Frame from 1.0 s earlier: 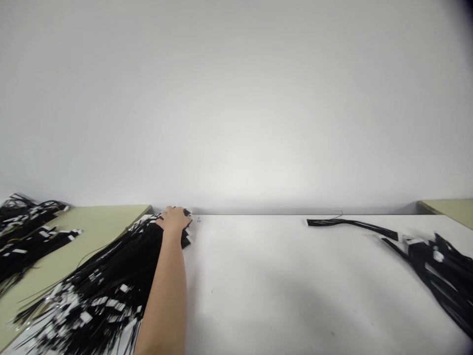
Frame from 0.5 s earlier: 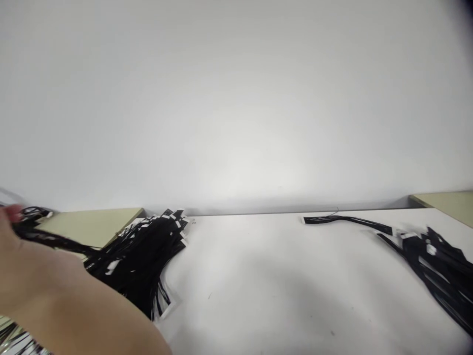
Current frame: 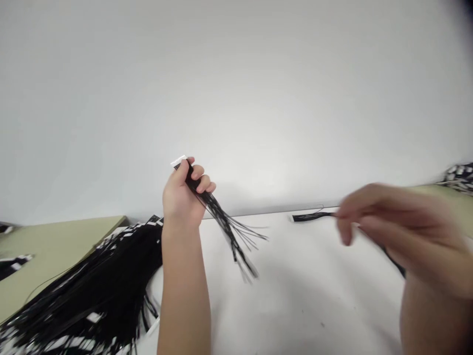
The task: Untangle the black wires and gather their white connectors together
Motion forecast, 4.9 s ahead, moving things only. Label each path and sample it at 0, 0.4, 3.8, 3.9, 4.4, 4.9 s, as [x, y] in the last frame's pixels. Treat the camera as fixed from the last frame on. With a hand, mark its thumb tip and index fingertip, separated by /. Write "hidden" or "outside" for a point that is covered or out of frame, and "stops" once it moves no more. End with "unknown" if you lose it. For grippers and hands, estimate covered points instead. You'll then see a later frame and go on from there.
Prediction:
black wire harness with white connectors: [214, 209] [237, 198] [210, 224] [214, 216] [225, 204] [224, 197]
left hand: [190, 161]/[194, 165] [201, 165]/[204, 166] [201, 169]/[204, 170] [200, 170]/[203, 170] [222, 175]/[226, 173] [184, 156]/[186, 154]
right hand: [355, 225]/[337, 226] [283, 233]/[286, 242] unknown

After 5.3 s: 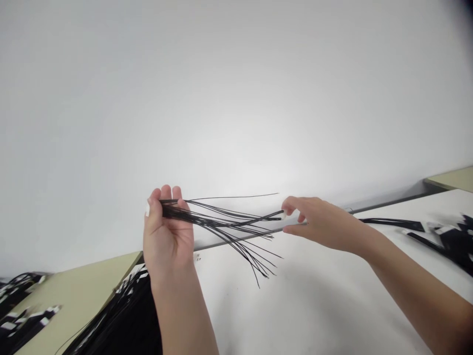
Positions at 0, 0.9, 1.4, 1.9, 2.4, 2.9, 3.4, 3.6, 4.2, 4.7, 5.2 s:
black wire harness with white connectors: [218, 223] [272, 243] [266, 252] [269, 255] [260, 240] [258, 242] [260, 233] [260, 233] [270, 238] [273, 240] [266, 245]
left hand: [152, 199]/[158, 194] [253, 202]/[262, 211] [253, 196]/[265, 202] [265, 201]/[276, 197] [237, 191]/[239, 189] [247, 193]/[248, 191] [251, 197]/[254, 195] [250, 197]/[252, 195] [246, 195]/[248, 194] [249, 193]/[250, 193] [253, 196]/[254, 195]
right hand: [288, 227]/[286, 220] [318, 164]/[330, 192] [271, 207]/[271, 214] [271, 209]/[271, 216] [285, 217]/[280, 221] [263, 239]/[275, 253] [253, 243]/[268, 241] [258, 243]/[262, 242] [265, 236]/[271, 242] [264, 227]/[270, 234] [260, 264]/[272, 254]

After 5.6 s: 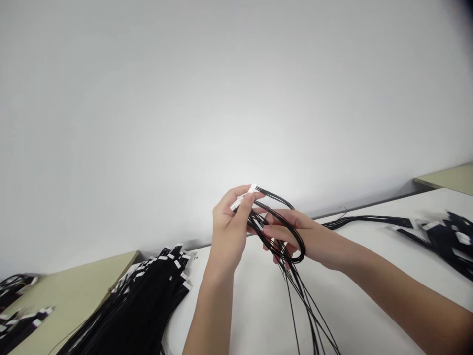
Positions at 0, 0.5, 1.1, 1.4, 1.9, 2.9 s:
black wire harness with white connectors: [271, 237] [274, 234] [275, 234] [274, 232] [281, 232] [279, 232]
left hand: [253, 193]/[254, 190] [259, 192]/[260, 190] [258, 191]/[259, 190] [256, 191]/[257, 190] [264, 193]/[267, 193] [259, 196]/[266, 198]
right hand: [263, 228]/[264, 238] [266, 260]/[277, 238] [266, 238]/[270, 241] [262, 225]/[266, 226] [262, 262]/[278, 238] [265, 245]/[278, 241]

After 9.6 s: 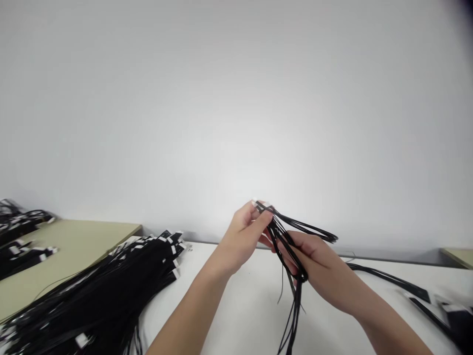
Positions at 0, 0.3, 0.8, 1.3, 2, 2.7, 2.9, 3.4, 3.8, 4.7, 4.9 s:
black wire harness with white connectors: [287, 242] [285, 237] [286, 240] [273, 231] [262, 234] [284, 243] [284, 245] [282, 235] [284, 239] [291, 233] [292, 231]
left hand: [274, 209]/[275, 213] [271, 212]/[272, 218] [274, 211]/[274, 221] [265, 217]/[262, 225] [259, 216]/[255, 227] [282, 232]/[285, 230] [283, 230]/[285, 241] [272, 212]/[279, 223] [277, 217]/[278, 229] [273, 215]/[287, 232] [270, 212]/[289, 227]
right hand: [281, 240]/[292, 263] [280, 230]/[276, 240] [281, 229]/[270, 226] [302, 229]/[291, 229] [296, 230]/[293, 231] [296, 223]/[299, 210] [296, 223]/[297, 211] [284, 241]/[276, 228] [290, 230]/[287, 234] [298, 224]/[291, 231] [298, 223]/[293, 231]

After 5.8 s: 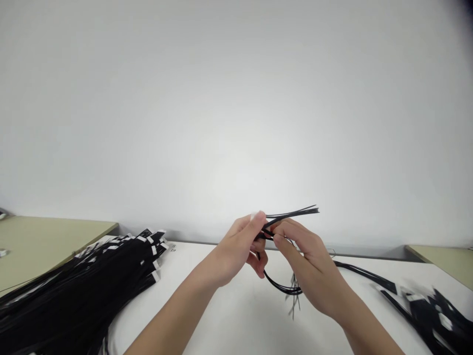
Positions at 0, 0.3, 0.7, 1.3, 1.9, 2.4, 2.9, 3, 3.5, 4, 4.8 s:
black wire harness with white connectors: [276, 235] [281, 241] [278, 247] [282, 247] [282, 250] [287, 267] [288, 274] [289, 277] [292, 281] [290, 279] [286, 263]
left hand: [264, 215]/[273, 239] [248, 202]/[263, 231] [247, 203]/[268, 235] [253, 209]/[277, 229] [257, 210]/[278, 234] [261, 220]/[289, 249] [268, 227]/[296, 258] [269, 228]/[298, 255] [281, 244]/[303, 276] [279, 245]/[301, 259] [270, 228]/[277, 255]
right hand: [277, 233]/[277, 254] [284, 227]/[269, 233] [275, 240]/[267, 240] [274, 236]/[269, 242] [278, 245]/[270, 247] [277, 248]/[273, 260] [277, 261]/[271, 278] [277, 262]/[271, 279] [275, 285]/[268, 287] [270, 283]/[269, 279] [276, 249]/[273, 262]

